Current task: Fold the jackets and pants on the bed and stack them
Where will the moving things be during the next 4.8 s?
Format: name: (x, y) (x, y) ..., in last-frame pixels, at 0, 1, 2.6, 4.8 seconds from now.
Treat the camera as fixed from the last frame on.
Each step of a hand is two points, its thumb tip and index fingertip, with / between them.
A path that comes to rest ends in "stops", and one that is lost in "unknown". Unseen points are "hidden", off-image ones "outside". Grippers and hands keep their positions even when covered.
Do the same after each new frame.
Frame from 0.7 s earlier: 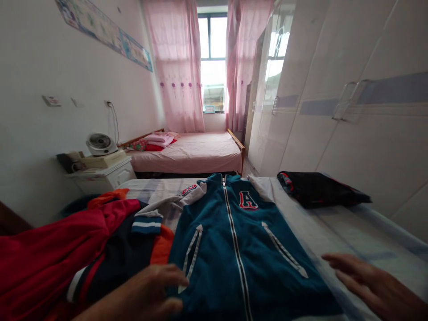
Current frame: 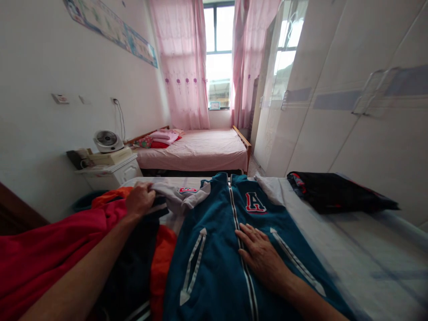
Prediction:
teal varsity jacket with grey sleeves: (234, 245) (232, 243) (236, 246) (238, 236)
left hand: (153, 190)/(154, 185) (213, 289)/(219, 291) (205, 215)/(204, 205) (230, 229)/(235, 218)
right hand: (241, 250)/(235, 231) (234, 250)/(230, 220) (275, 243)/(271, 244) (271, 222)/(262, 220)

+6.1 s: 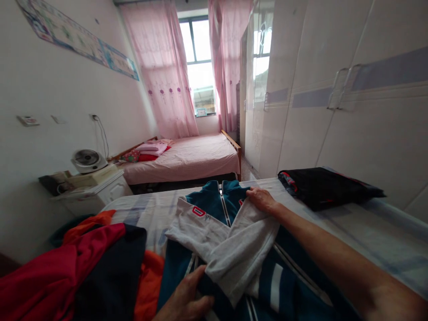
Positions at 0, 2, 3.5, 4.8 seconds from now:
teal varsity jacket with grey sleeves: (234, 254) (230, 242) outside (247, 280)
left hand: (212, 299)/(222, 273) (195, 201)/(193, 198) (169, 256)/(172, 248) (182, 245)/(173, 258)
right hand: (249, 196)/(247, 198) (244, 192)/(245, 189) (282, 230)/(274, 223) (264, 210)/(260, 193)

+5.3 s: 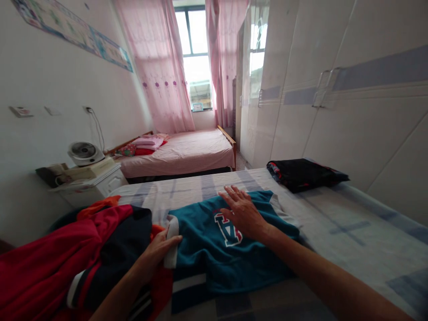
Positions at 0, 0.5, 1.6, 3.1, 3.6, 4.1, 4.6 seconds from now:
teal varsity jacket with grey sleeves: (231, 239) (268, 230) (268, 198) hidden (348, 204) (278, 206) (278, 206)
left hand: (187, 236)/(186, 233) (241, 193)/(235, 176) (263, 244)/(268, 225) (252, 232)/(256, 224) (254, 234)/(257, 232) (262, 240)/(256, 237) (240, 299)/(245, 282)
right hand: (223, 212)/(220, 196) (258, 189)/(243, 192) (281, 200)/(269, 205) unknown

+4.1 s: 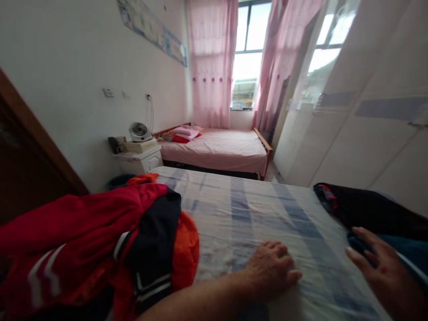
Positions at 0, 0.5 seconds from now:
left hand: (301, 278)/(290, 270) outside
right hand: (332, 244)/(335, 227) (290, 248)/(285, 237)

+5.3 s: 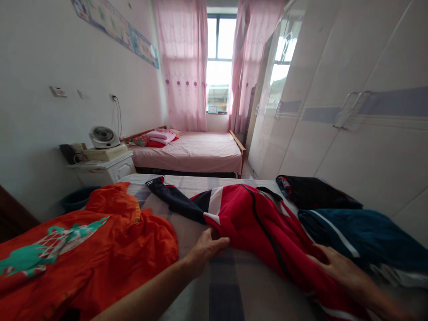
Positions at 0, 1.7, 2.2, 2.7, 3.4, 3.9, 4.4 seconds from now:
red track jacket with navy sleeves: (261, 227) (220, 271) (217, 227) (216, 244) (221, 256) (226, 256) hidden
left hand: (230, 236)/(228, 230) (180, 224)/(183, 224) (182, 154)/(181, 146) (153, 253)/(150, 247) (159, 283)/(168, 254) (144, 244)/(140, 232) unknown
right hand: (308, 251)/(308, 250) (272, 210)/(269, 209) (281, 165)/(286, 161) (310, 255)/(298, 268) (310, 266)/(299, 243) (303, 264)/(295, 242) (239, 234)/(235, 222)

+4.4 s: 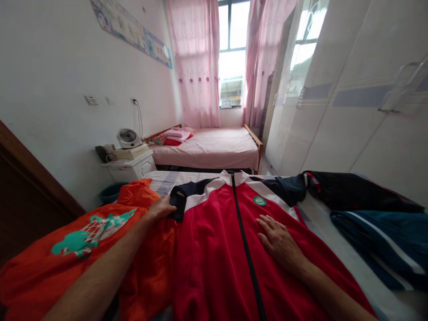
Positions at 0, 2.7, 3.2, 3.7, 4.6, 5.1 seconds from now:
red track jacket with navy sleeves: hidden hidden (243, 245) (238, 234) (226, 217) (231, 230)

